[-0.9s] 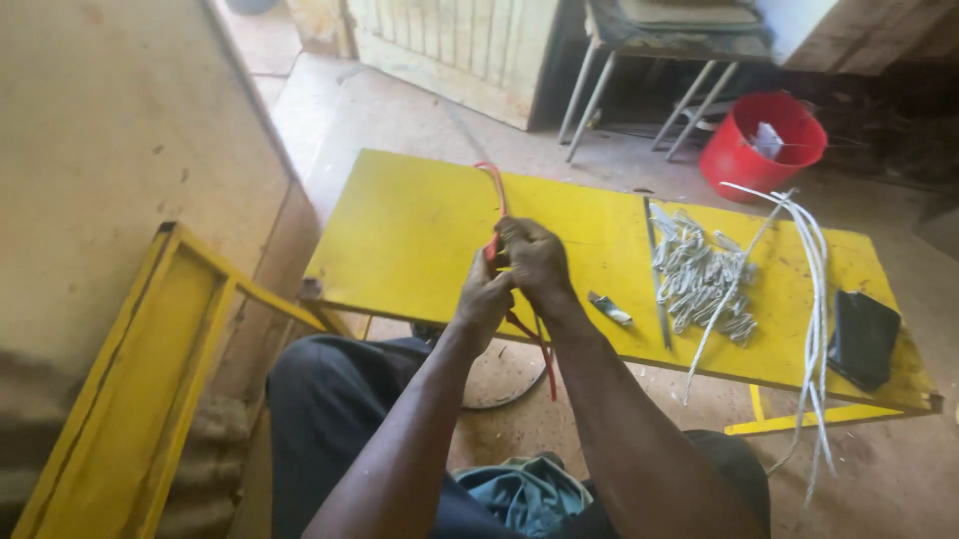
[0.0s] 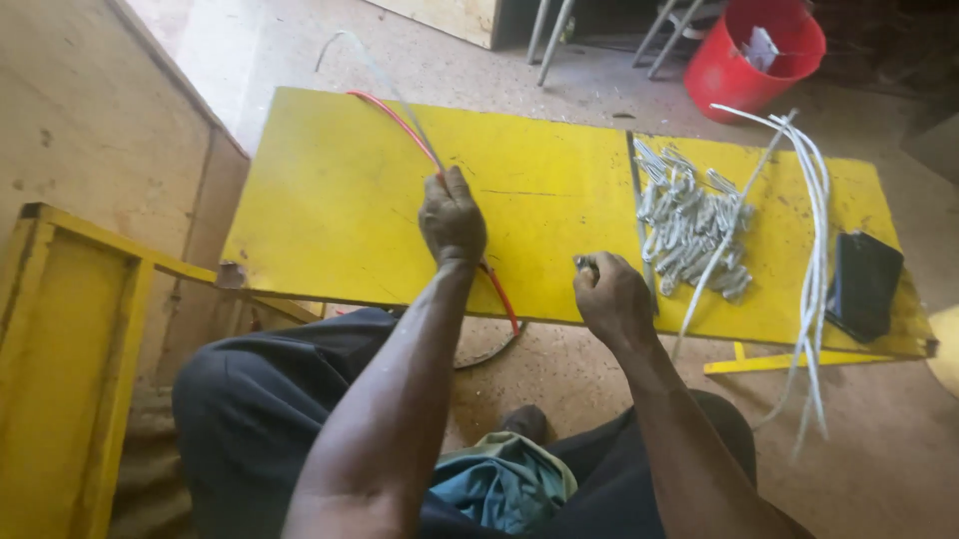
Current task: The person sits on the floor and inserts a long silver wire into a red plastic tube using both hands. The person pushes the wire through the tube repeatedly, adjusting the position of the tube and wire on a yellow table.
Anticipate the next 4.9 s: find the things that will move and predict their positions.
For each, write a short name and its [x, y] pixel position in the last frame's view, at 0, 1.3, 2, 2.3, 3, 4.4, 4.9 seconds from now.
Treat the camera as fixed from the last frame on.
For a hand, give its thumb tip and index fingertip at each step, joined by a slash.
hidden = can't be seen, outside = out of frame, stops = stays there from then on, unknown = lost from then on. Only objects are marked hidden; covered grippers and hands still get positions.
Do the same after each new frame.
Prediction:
red plastic tube: [441, 171] [436, 157] [439, 154] [436, 156] [445, 143] [468, 311] [485, 288]
long silver wire: [412, 118] [425, 118] [431, 122] [427, 122] [414, 102] [590, 238] [534, 339]
small black-handled knife: [584, 265] hidden hidden hidden hidden [587, 297] [587, 297]
left hand: [450, 168]/[456, 185] [453, 152]/[457, 168] [454, 152]/[458, 165] [455, 154]/[458, 167] [450, 148]/[451, 159] [467, 356]/[486, 376] [459, 356]/[456, 360]
right hand: [575, 274]/[575, 271] [495, 261]/[506, 267] [501, 281]/[506, 286] [504, 298]/[511, 304] [535, 435]/[533, 425] [530, 375]/[496, 405] [525, 454]/[508, 506]

